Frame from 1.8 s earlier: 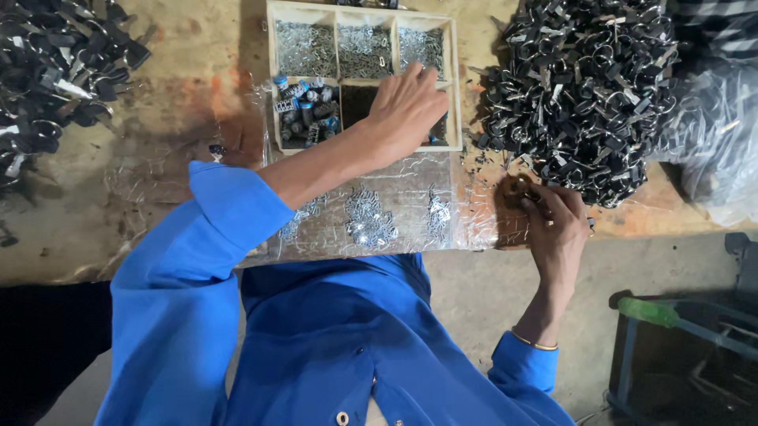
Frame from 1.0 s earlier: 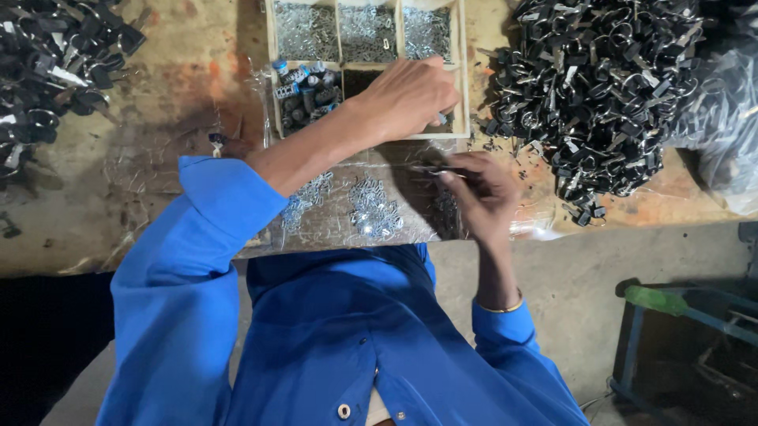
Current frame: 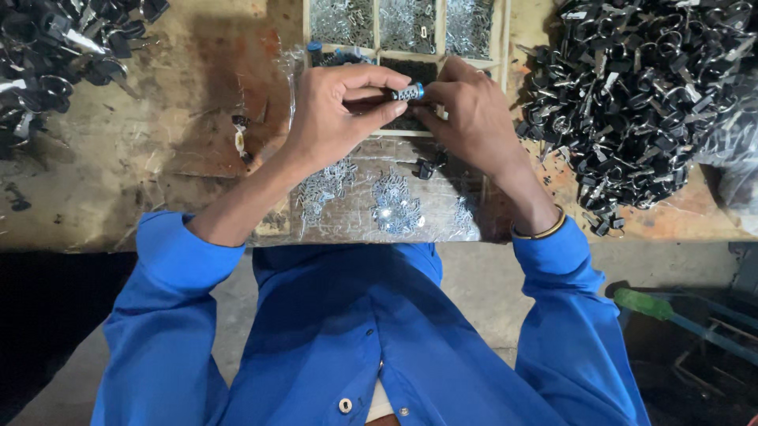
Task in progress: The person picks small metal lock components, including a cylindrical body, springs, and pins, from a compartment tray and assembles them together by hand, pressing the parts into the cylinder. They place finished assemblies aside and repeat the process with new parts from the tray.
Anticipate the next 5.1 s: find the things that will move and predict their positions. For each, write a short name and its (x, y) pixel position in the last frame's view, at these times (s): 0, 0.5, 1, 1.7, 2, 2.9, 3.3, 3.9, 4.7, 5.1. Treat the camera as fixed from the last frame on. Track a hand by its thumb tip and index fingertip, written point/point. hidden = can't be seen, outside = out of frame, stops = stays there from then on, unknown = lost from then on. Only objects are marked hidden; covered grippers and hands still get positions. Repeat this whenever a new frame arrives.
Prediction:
metal lock cylinder with blue cap: (406, 92) (404, 50) (402, 53) (401, 46) (398, 46) (389, 63) (383, 68) (385, 72) (387, 78) (394, 74)
left hand: (400, 105)/(404, 81) (395, 64)/(397, 39) (397, 66)/(395, 43) (393, 62)/(391, 38) (389, 61)/(387, 39) (391, 70)/(385, 56) (387, 74)/(377, 60) (386, 80)/(380, 65) stops
right hand: (419, 114)/(425, 100) (430, 39)/(437, 37) (415, 45)/(419, 37) (412, 62)/(415, 45) (424, 44)/(425, 35) (400, 67)/(397, 53) (396, 72)/(391, 58) (395, 77)/(393, 62) (402, 79)/(395, 65) (413, 66)/(406, 55)

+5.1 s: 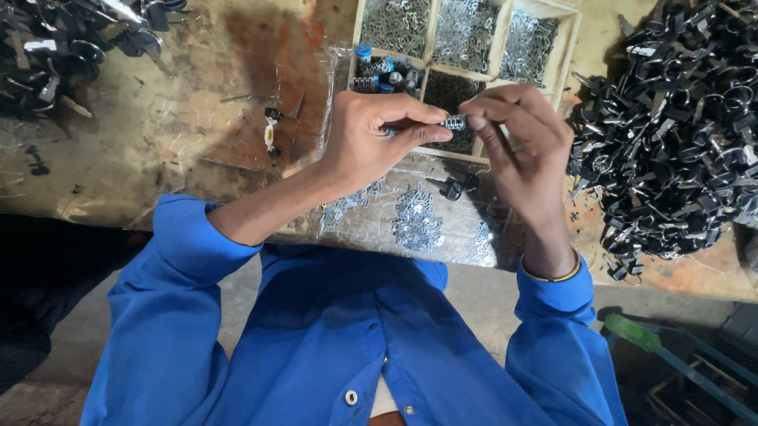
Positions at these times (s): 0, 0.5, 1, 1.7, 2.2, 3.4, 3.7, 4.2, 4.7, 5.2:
metal lock cylinder with blue cap: (451, 122) (443, 124) (452, 118) (454, 113) (451, 115) (451, 123) (447, 135) (380, 210) (309, 259) (363, 271)
left hand: (442, 131)/(441, 116) (439, 135)/(438, 118) (437, 131)/(439, 114) (440, 123)/(441, 108) (443, 124)/(442, 109) (439, 134)/(437, 122) (436, 145)/(433, 133) (367, 219)/(359, 191) (301, 274)/(298, 254) (357, 282)/(355, 265)
right hand: (472, 115)/(468, 104) (462, 131)/(455, 117) (464, 117)/(457, 105) (477, 105)/(477, 96) (463, 112)/(466, 101) (494, 178)/(493, 167) (455, 217)/(466, 201) (415, 250)/(424, 244) (343, 292)/(360, 249) (389, 281)/(389, 275)

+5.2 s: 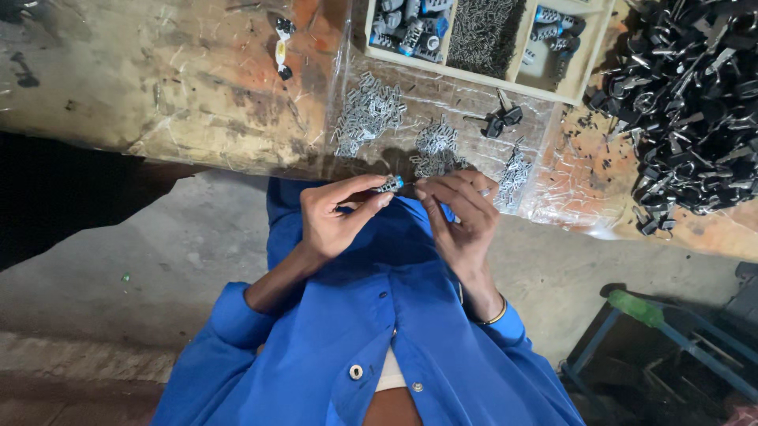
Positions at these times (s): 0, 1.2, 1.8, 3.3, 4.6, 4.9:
metal lock cylinder with blue cap: (390, 185) (365, 182) (370, 183) (339, 185) (399, 191) (390, 195)
left hand: (382, 197)/(381, 177) (357, 196)/(355, 178) (362, 198)/(361, 178) (334, 197)/(328, 183) (386, 203)/(387, 189) (384, 205)/(379, 193)
right hand: (421, 193)/(423, 184) (384, 205)/(395, 177) (397, 201)/(399, 190) (362, 186)/(382, 149) (407, 206)/(424, 193) (403, 205)/(406, 187)

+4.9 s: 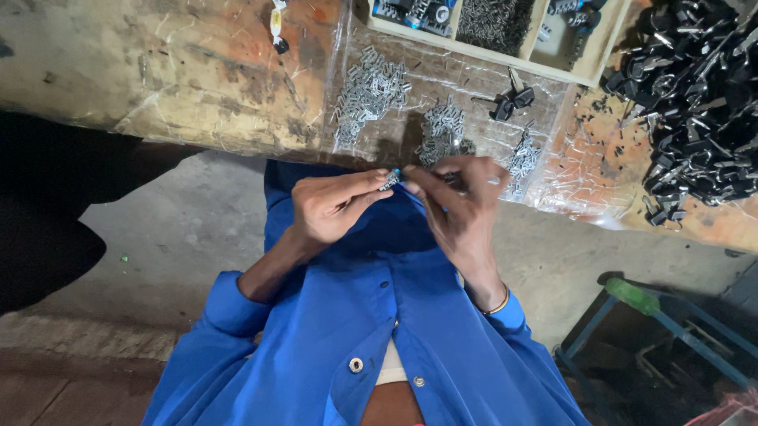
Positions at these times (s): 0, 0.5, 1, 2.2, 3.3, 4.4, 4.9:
right hand: (404, 189)/(409, 169) (408, 193)/(407, 180) (398, 191)/(403, 181) (476, 199)/(497, 181) (409, 191)/(429, 185) (464, 207)/(465, 202) (411, 193)/(433, 183)

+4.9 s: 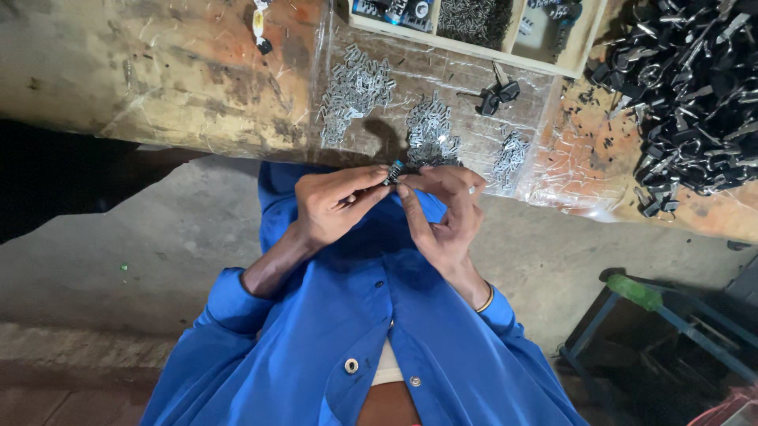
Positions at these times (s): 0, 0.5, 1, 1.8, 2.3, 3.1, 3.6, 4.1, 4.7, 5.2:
metal lock cylinder with blue cap: (393, 173) (399, 185) (396, 193) (400, 189) (387, 172) (393, 176) (406, 212) outside hidden hidden
bunch of black-headed keys: (496, 96) (496, 96) (496, 96) (496, 96) (506, 93) (458, 173) (485, 18) outside hidden hidden
bunch of black-headed keys: hidden hidden hidden hidden hidden hidden hidden hidden (634, 72) (644, 100)
left hand: (386, 188)/(381, 171) (387, 198)/(388, 188) (396, 201)/(393, 186) (395, 192)/(347, 189) (378, 175)/(334, 179) (384, 175)/(338, 184) (401, 222)/(354, 209) (388, 250)/(374, 237) (384, 159)/(376, 142) (535, 31)/(544, 14)
right hand: (402, 185)/(422, 173) (401, 204)/(413, 174) (410, 208)/(412, 184) (410, 199)/(412, 178) (507, 105)/(518, 85) (446, 186)/(455, 169) (454, 222)/(428, 205) outside (646, 65)/(653, 54) (654, 93)/(646, 79)

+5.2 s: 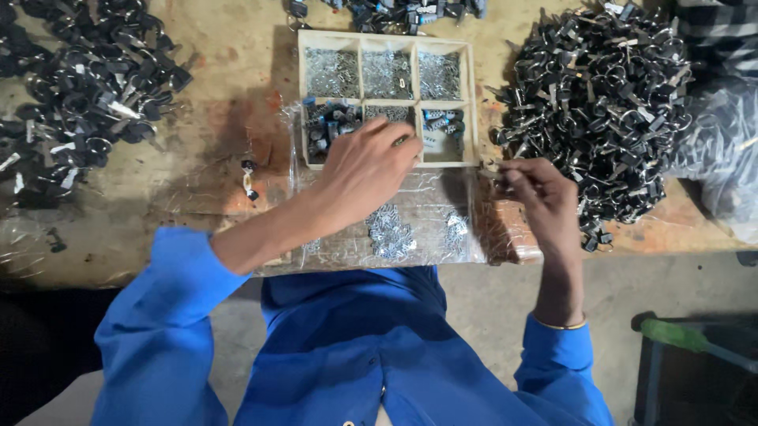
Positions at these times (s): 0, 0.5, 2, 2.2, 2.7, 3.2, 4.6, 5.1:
bunch of black-headed keys: (505, 180) (438, 194) hidden hidden (427, 160) stops
left hand: (410, 162)/(411, 152) (428, 135)/(431, 134) (365, 110)/(366, 90) (367, 109)/(364, 95) (365, 110)/(362, 96) stops
right hand: (511, 174)/(504, 167) (440, 203)/(429, 186) (387, 96)/(383, 94) (382, 99)/(379, 97) (384, 102)/(377, 87) (387, 94)/(390, 86) (386, 103)/(386, 90) (387, 92)/(394, 90)

